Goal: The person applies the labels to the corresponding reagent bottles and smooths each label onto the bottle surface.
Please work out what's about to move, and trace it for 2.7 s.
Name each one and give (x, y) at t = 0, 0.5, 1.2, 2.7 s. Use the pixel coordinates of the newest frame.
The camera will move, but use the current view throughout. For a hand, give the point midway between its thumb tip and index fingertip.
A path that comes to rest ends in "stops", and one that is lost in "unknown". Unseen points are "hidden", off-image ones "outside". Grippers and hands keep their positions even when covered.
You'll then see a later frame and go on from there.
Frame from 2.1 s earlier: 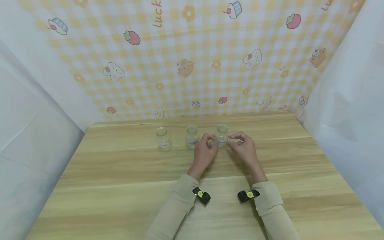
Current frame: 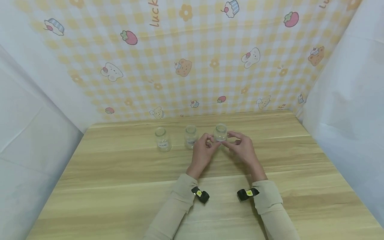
left hand: (214, 144) (213, 145) (212, 145) (204, 159)
right hand: (224, 138) (224, 138) (225, 138) (218, 158)

